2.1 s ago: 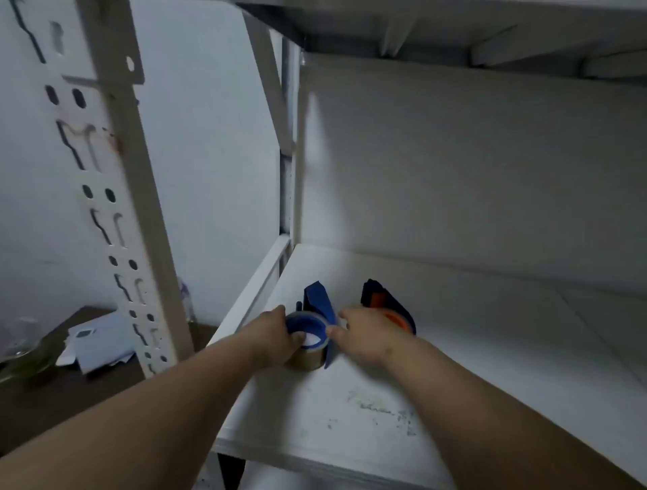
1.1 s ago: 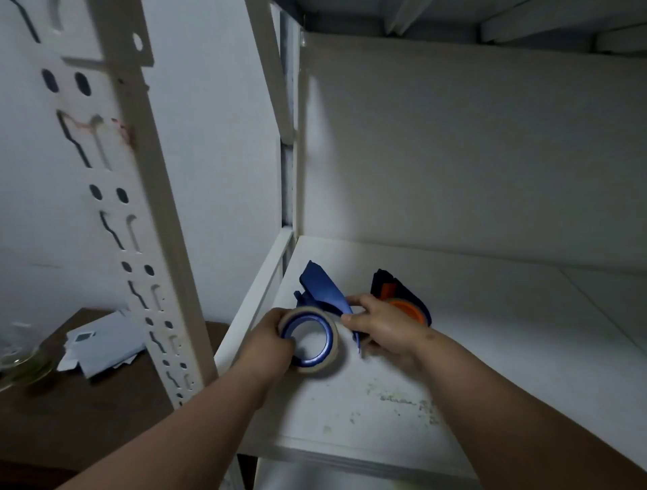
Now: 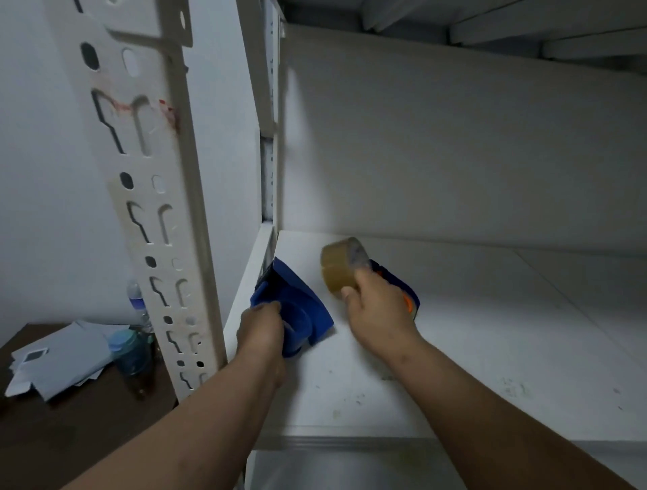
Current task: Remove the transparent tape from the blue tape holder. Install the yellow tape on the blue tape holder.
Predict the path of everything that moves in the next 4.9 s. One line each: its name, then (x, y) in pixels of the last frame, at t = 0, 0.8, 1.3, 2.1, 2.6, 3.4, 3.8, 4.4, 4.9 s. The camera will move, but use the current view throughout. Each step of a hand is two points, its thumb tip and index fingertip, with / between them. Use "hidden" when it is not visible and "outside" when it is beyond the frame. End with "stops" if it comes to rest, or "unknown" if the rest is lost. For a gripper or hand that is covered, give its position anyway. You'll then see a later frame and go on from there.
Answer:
blue tape dispenser: (293, 308) (308, 302) (432, 306) outside outside outside outside (642, 292) (630, 294)
brownish transparent tape roll: (344, 266) (325, 280) (317, 276) stops
left hand: (275, 303)/(273, 303) (284, 288)/(283, 296) (416, 290)/(421, 293) outside outside outside outside (643, 293)/(634, 287) (632, 299)/(625, 289)
right hand: (343, 286)/(341, 288) (341, 277)/(328, 274) (458, 296)/(452, 320) outside outside outside outside outside outside

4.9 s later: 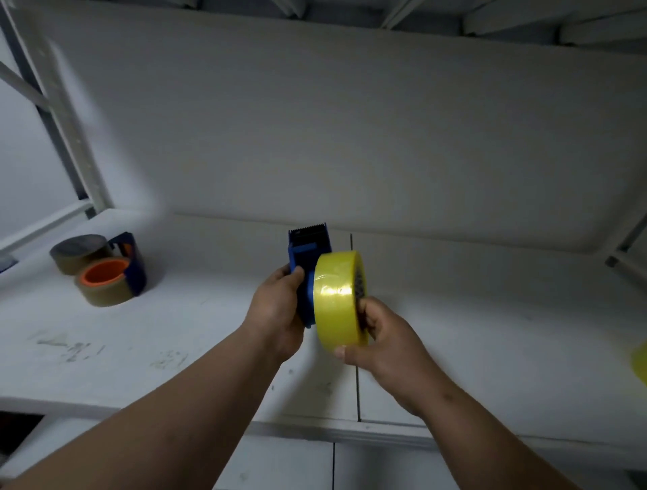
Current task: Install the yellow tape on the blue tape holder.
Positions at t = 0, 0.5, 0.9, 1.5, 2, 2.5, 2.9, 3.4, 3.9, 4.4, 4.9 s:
blue tape dispenser: (307, 268) (239, 286) (91, 262) (29, 245) (4, 220) outside outside outside outside outside outside
yellow tape roll: (340, 300) (264, 319) (98, 295) (34, 275) outside outside outside outside outside outside outside
left hand: (298, 272)/(311, 263) (222, 293)/(243, 287) (82, 269)/(100, 268) (23, 246)/(39, 252) outside/(19, 231) outside outside outside outside outside outside
right hand: (332, 349)/(335, 310) (255, 378)/(261, 333) (83, 355)/(103, 310) (17, 319)/(38, 283) outside outside outside outside outside outside outside

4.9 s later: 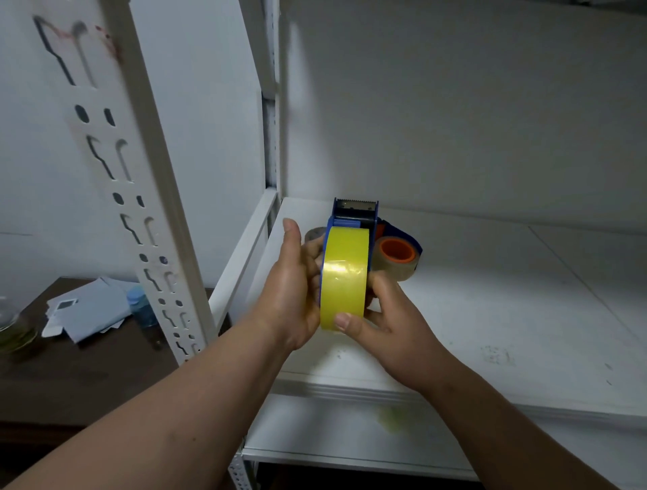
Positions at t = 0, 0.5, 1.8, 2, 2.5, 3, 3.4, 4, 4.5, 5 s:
blue tape dispenser: (351, 224) (353, 226) (341, 248) (340, 253) (339, 256) (331, 253) stops
yellow tape roll: (345, 277) (355, 284) (341, 304) (338, 311) (343, 315) (336, 310) (332, 308) (332, 309) (333, 306) (337, 307)
left hand: (290, 220)/(353, 238) (361, 279)/(350, 237) (356, 269)/(342, 269) (343, 275)/(335, 275) (344, 284)/(349, 280) (348, 268)/(338, 272) (337, 263)/(337, 264) (328, 264)/(335, 260) (334, 253)/(339, 266) (347, 261)/(343, 285)
right hand: (336, 314)/(345, 290) (374, 270)/(366, 311) (365, 245)/(370, 260) (360, 250)/(364, 262) (351, 256)/(353, 265) (363, 255)/(370, 269) (357, 247)/(364, 262) (357, 244)/(361, 258) (357, 236)/(360, 248) (354, 241)/(354, 247)

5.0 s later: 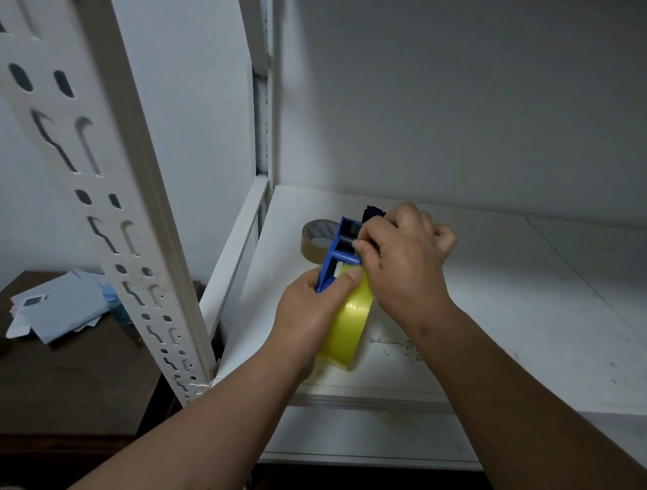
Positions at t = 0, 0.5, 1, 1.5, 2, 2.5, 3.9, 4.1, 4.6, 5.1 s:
blue tape dispenser: (342, 253) (342, 251) (353, 249) (362, 246) (363, 248) (364, 251) (357, 250) (353, 246) (356, 255) (360, 257)
yellow tape roll: (348, 315) (345, 309) (349, 302) (355, 299) (352, 301) (347, 305) (344, 304) (347, 297) (349, 307) (350, 311)
left hand: (362, 265)/(352, 288) (361, 260)/(352, 286) (360, 287)/(365, 273) (362, 251)/(359, 267) (362, 268)/(364, 271) (344, 265)/(350, 275) (336, 275)/(342, 267) (336, 267)/(345, 259) (328, 268)/(340, 258) (335, 278)/(348, 267)
right hand: (364, 240)/(365, 246) (362, 217)/(363, 225) (372, 198)/(372, 208) (381, 166)/(388, 178) (383, 152)/(391, 163) (388, 135)/(397, 145) (372, 210)/(376, 217) (370, 238)/(366, 235) (371, 260)/(363, 251) (403, 194)/(344, 218)

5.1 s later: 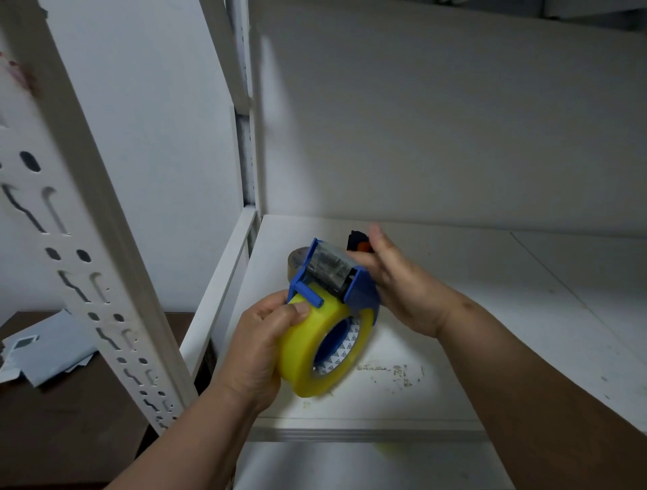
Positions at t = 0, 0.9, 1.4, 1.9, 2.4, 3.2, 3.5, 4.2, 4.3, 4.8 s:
blue tape dispenser: (334, 287) (321, 290) (333, 301) (332, 297) (331, 308) (337, 301) (346, 290) (317, 314) (310, 313) (310, 296)
yellow tape roll: (326, 341) (317, 341) (328, 359) (329, 341) (335, 348) (336, 339) (339, 326) (314, 349) (308, 350) (310, 330)
left hand: (309, 310)/(323, 298) (288, 313)/(311, 304) (286, 310)/(303, 321) (275, 273)/(313, 277) (311, 285)/(277, 248) (307, 320)/(300, 260) (321, 326)/(309, 280) (295, 319)/(276, 337) (289, 318)/(265, 326) (294, 323)/(271, 291)
right hand: (369, 225)/(320, 249) (371, 260)/(335, 266) (344, 274)/(320, 284) (333, 293)/(333, 284) (349, 303)/(329, 289) (344, 311)/(334, 279) (340, 327)/(356, 272) (320, 300)/(320, 313) (320, 298)/(327, 309) (313, 305)/(327, 293)

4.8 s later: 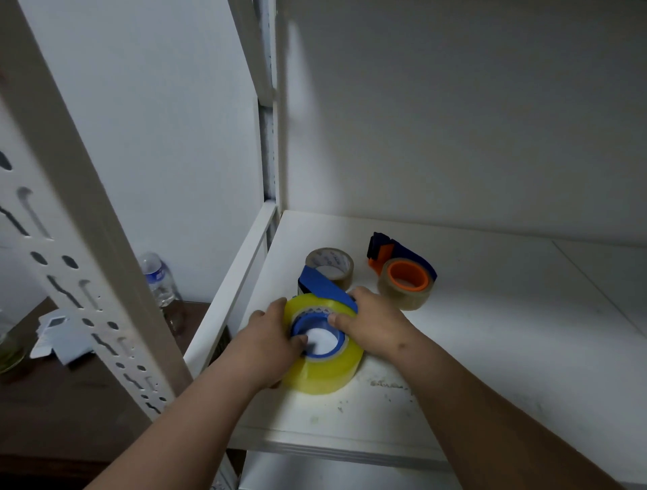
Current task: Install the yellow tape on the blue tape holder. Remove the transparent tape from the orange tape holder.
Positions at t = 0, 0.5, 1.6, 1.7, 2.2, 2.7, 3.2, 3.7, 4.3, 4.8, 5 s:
blue tape dispenser: (323, 305) (335, 254) stops
yellow tape roll: (320, 343) (331, 282) (327, 288) stops
orange and navy tape dispenser: (401, 265) (395, 248) (394, 292) (397, 297) (398, 332) (380, 343) (356, 309) (334, 320) (352, 302) (381, 294) (421, 307)
brownish transparent tape roll: (406, 283) hidden (395, 338) (391, 343) (382, 380) (362, 403) (360, 371) (418, 320) (397, 272) (408, 263) (408, 263)
left hand: (305, 330)/(284, 293) (316, 275)/(292, 259) (385, 307)/(393, 311) (386, 319)/(395, 311) (380, 350)/(389, 333) (368, 364)/(381, 347) (373, 322)/(359, 307) (327, 317)/(331, 291) (345, 308)/(346, 290) (364, 299)/(367, 292) (396, 310)/(402, 304)
right hand: (327, 312)/(344, 299) (388, 282)/(388, 272) (396, 358)/(398, 352) (396, 368)/(397, 361) (414, 350)/(393, 339) (406, 335)/(392, 330) (347, 384)/(361, 370) (423, 330)/(419, 310) (411, 292)/(400, 258) (415, 276)/(402, 279) (428, 312)/(410, 305)

